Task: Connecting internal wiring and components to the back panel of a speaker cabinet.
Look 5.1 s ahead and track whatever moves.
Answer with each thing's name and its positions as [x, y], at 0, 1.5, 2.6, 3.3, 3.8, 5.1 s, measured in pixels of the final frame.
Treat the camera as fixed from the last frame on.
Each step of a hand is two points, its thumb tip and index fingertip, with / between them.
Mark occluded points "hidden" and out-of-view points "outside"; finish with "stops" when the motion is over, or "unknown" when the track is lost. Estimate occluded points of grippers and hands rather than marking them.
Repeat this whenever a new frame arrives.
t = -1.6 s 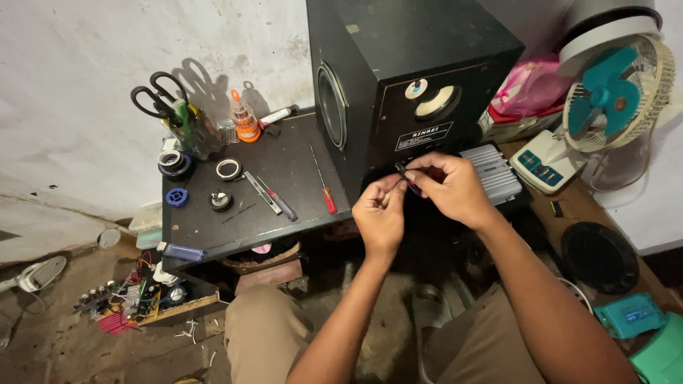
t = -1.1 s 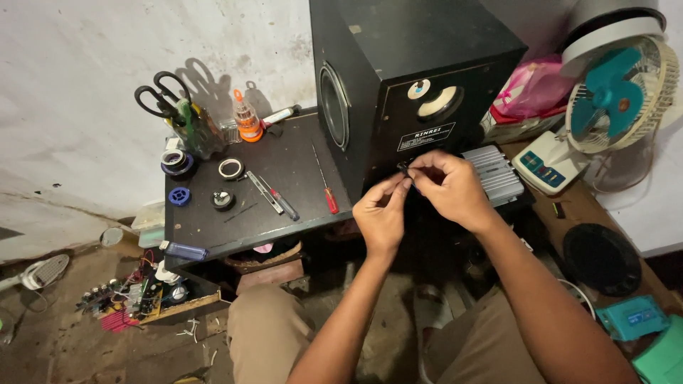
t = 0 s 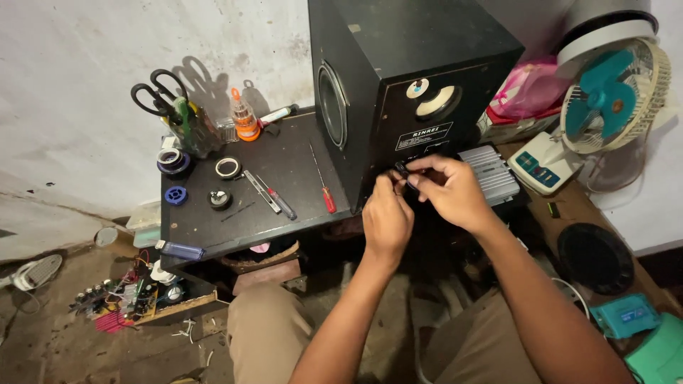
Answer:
left hand: [397, 184]/[398, 182] [404, 180]/[403, 187] [402, 193]/[406, 195] [348, 172]/[352, 177] [349, 183]/[351, 189] [396, 219]/[394, 217]
right hand: [416, 180]/[408, 168] [409, 173]/[406, 174] [400, 183]/[406, 168] [393, 183]/[407, 172] [386, 189]/[405, 177] [401, 175]/[407, 171]

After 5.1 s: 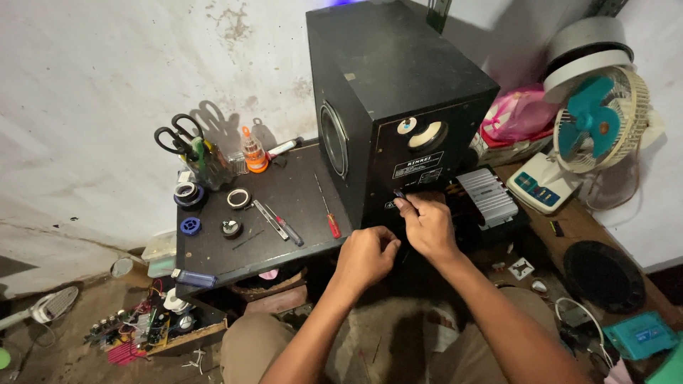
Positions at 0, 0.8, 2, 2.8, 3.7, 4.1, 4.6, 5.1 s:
left hand: [395, 242]/[394, 240] [397, 236]/[396, 233] [398, 233]/[396, 230] [397, 234]/[397, 232] [376, 198]/[354, 194] [375, 198]/[352, 190] stops

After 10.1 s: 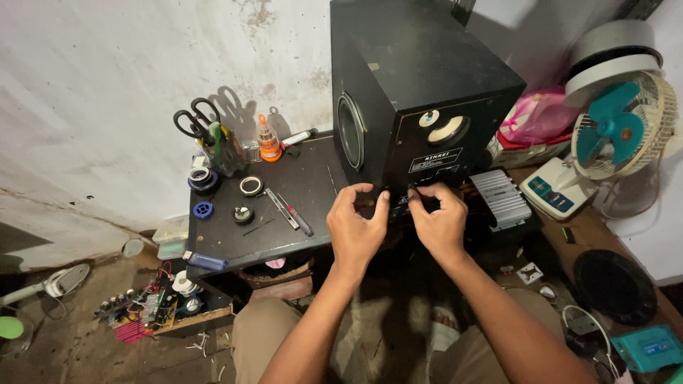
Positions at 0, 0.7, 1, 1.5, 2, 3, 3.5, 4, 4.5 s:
red and blue wire bundle with black connector: [415, 188] [415, 188] [416, 191] [414, 190] [417, 189] [419, 195] [431, 203] stops
left hand: [383, 192]/[371, 188] [384, 192]/[369, 185] [385, 193]/[367, 181] [386, 194]/[364, 178] [389, 196]/[369, 179] [377, 189]/[369, 181] [381, 190]/[370, 180] [414, 198]/[357, 160] [429, 193]/[363, 158]
right hand: [413, 190]/[419, 191] [413, 192]/[419, 191] [409, 192]/[424, 187] [409, 191]/[421, 189] [411, 189]/[419, 188] [414, 185]/[403, 199] [434, 178]/[434, 190] [453, 169]/[469, 167] [437, 178]/[461, 169]

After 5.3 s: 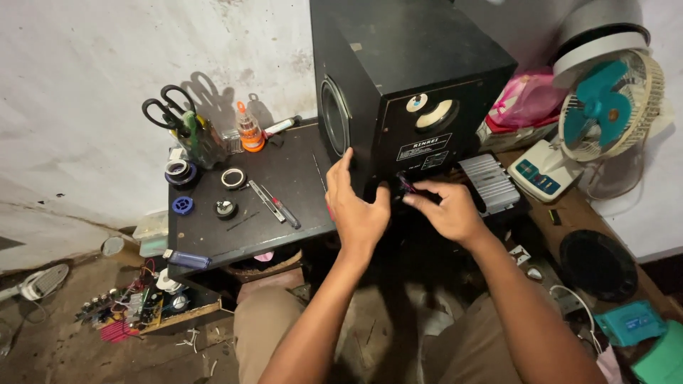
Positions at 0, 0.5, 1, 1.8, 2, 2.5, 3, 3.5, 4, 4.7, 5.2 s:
left hand: [383, 188]/[349, 149] [378, 191]/[350, 155] [376, 190]/[350, 155] [374, 192]/[351, 156] [375, 193]/[351, 157] [375, 193]/[351, 157] [339, 160]/[333, 143] [332, 149]/[341, 138] [336, 171]/[334, 162] [358, 187]/[349, 174] [357, 186]/[350, 176]
right hand: [403, 198]/[408, 186] [406, 184]/[404, 182] [402, 199]/[409, 187] [433, 175]/[436, 164] [435, 173]/[436, 162] [408, 190]/[411, 179] [408, 191]/[411, 178] [409, 194]/[413, 182] [411, 188]/[413, 180] [409, 181]/[408, 177] [408, 188]/[409, 177]

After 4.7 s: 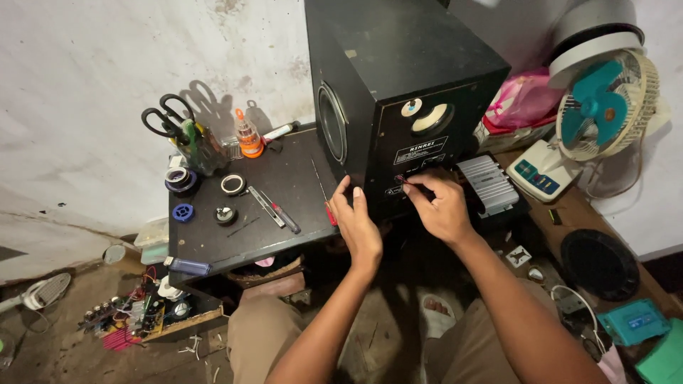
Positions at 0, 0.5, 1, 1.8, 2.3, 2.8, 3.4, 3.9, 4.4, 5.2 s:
left hand: [357, 191]/[348, 178] [356, 190]/[349, 180] [351, 187]/[343, 179] [383, 185]/[354, 173] stops
right hand: [407, 184]/[406, 180] [407, 191]/[408, 180] [445, 182]/[440, 171] [407, 191]/[412, 187] [397, 187]/[409, 177] [399, 184]/[405, 178] [400, 177]/[400, 181] [397, 185]/[401, 181] [404, 184]/[409, 178] [412, 176]/[409, 172]

